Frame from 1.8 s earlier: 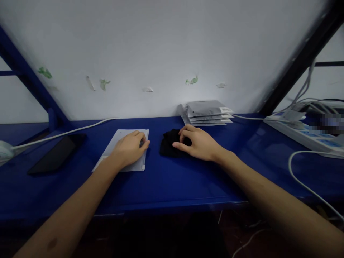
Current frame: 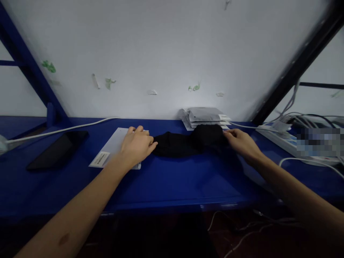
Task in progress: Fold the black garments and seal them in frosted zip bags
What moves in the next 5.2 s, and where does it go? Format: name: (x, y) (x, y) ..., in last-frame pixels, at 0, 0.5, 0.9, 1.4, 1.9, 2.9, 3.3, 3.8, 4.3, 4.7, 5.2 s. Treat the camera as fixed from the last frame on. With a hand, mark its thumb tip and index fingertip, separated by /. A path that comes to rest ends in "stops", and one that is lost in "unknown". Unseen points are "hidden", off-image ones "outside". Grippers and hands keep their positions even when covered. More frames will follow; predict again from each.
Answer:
black garment: (185, 143) (182, 144) (183, 144) (182, 144) (181, 147) (178, 148) (177, 147) (179, 144) (191, 163) (195, 163) (186, 164)
frosted zip bag: (121, 148) (117, 147) (116, 147) (116, 147) (113, 147) stops
left hand: (159, 142)/(152, 149) (159, 143)/(151, 150) (156, 142)/(149, 149) (157, 141)/(148, 149) (153, 141)/(143, 148) (148, 141)/(146, 139) (146, 138)/(144, 138) (145, 134)/(144, 135) (142, 186)/(143, 184) (152, 170)/(151, 173) (173, 146)/(170, 145)
right hand: (223, 131)/(222, 134) (211, 140)/(210, 142) (211, 140)/(210, 142) (211, 139)/(211, 142) (211, 139)/(210, 145) (211, 140)/(210, 145) (211, 136)/(206, 134) (216, 132)/(214, 131) (253, 180)/(243, 174) (251, 166)/(243, 166) (208, 136)/(209, 143)

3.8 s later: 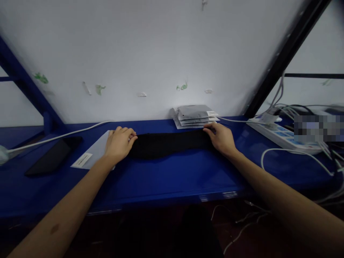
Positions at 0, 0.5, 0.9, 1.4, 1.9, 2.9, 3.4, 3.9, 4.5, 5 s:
black garment: (169, 143) (176, 161) (178, 161) (176, 162) (179, 163) (180, 163) (180, 162) (179, 160) (180, 161) (178, 163)
left hand: (135, 136)/(135, 137) (129, 185)/(132, 183) (136, 170)/(137, 172) (161, 146)/(160, 144) (158, 148)/(156, 145) (159, 147)/(158, 146) (158, 149)/(158, 147) (154, 146)/(156, 145) (156, 146)/(156, 147) (156, 127)/(156, 125)
right hand: (204, 129)/(203, 128) (234, 173)/(226, 168) (231, 160)/(225, 161) (196, 134)/(198, 140) (199, 135)/(199, 141) (200, 135)/(200, 140) (200, 135)/(200, 141) (201, 146)/(198, 142) (204, 140)/(202, 141) (198, 121)/(196, 119)

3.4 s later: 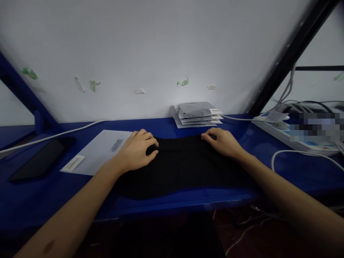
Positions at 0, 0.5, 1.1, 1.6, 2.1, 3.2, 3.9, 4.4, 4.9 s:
left hand: (157, 151)/(158, 149) (153, 147)/(155, 146) (155, 148)/(155, 148) (155, 126)/(155, 124) (157, 138)/(157, 136) (156, 139)/(155, 138) (159, 141)/(158, 138) stops
right hand: (202, 135)/(203, 141) (204, 147)/(201, 143) (208, 140)/(205, 141) (201, 120)/(198, 117) (196, 132)/(193, 133) (200, 131)/(197, 133) stops

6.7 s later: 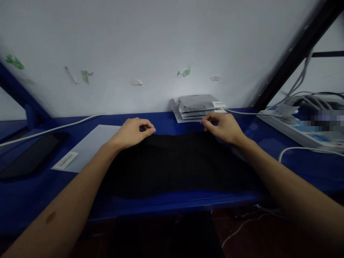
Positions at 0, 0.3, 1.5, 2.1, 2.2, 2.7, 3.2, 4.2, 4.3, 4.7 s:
black garment: (178, 163) (177, 162) (176, 160) (175, 159) (175, 158) (175, 159) (175, 160) (169, 144) (168, 144) (166, 145)
left hand: (154, 130)/(154, 132) (154, 137)/(153, 138) (153, 134)/(148, 138) (153, 135)/(148, 137) (153, 135)/(149, 137) (153, 135)/(149, 137) (132, 153)/(131, 155) (119, 134)/(120, 135) (123, 134)/(124, 136) (126, 139)/(127, 143)
right hand: (203, 123)/(203, 126) (199, 131)/(199, 132) (198, 130)/(201, 131) (197, 130)/(201, 131) (197, 130)/(201, 131) (196, 130)/(199, 130) (220, 147)/(217, 141) (219, 128)/(219, 130) (213, 127)/(213, 130) (206, 132)/(206, 132)

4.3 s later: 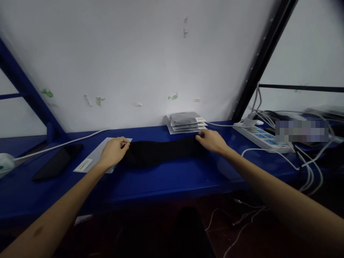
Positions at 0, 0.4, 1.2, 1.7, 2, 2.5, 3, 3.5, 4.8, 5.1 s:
black garment: (164, 151) (163, 153) (163, 154) (164, 153) (164, 153) (164, 153) (164, 153) (165, 153) (176, 159) (176, 156)
left hand: (129, 144)/(129, 146) (130, 148)/(131, 151) (131, 149)/(131, 152) (131, 149)/(131, 152) (131, 149)/(132, 152) (131, 149)/(132, 151) (130, 147)/(131, 148) (180, 172)/(172, 162) (168, 168)/(167, 171) (138, 152)/(137, 151)
right hand: (198, 137)/(199, 140) (194, 141)/(195, 141) (195, 142)/(196, 142) (195, 141)/(196, 143) (195, 141)/(196, 143) (195, 141)/(196, 143) (195, 141)/(197, 143) (195, 139)/(197, 140) (171, 147)/(173, 143) (177, 143)/(180, 141)

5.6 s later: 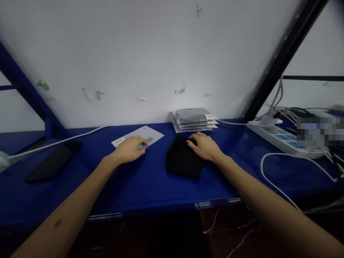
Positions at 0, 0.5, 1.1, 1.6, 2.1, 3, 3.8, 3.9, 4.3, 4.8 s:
black garment: (185, 157) (187, 158) (188, 158) (188, 159) (188, 159) (192, 168) (161, 153) (161, 151) stops
frosted zip bag: (138, 139) (142, 139) (142, 140) (142, 140) (143, 141) (144, 141) (141, 135) (141, 135) (147, 135) (150, 138)
left hand: (143, 148)/(147, 147) (146, 146)/(148, 146) (146, 147)/(149, 147) (147, 147)/(149, 148) (147, 147)/(149, 147) (152, 147)/(152, 148) (148, 137)/(147, 139) (148, 138)/(149, 140) (145, 145)/(146, 143) (148, 152)/(144, 156)
right hand: (187, 141)/(188, 141) (189, 141)/(189, 141) (190, 141)/(192, 142) (190, 142)/(192, 143) (189, 142)/(192, 143) (182, 148)/(177, 145) (151, 152)/(146, 153) (151, 150)/(147, 153) (156, 146)/(148, 147) (157, 138)/(153, 141)

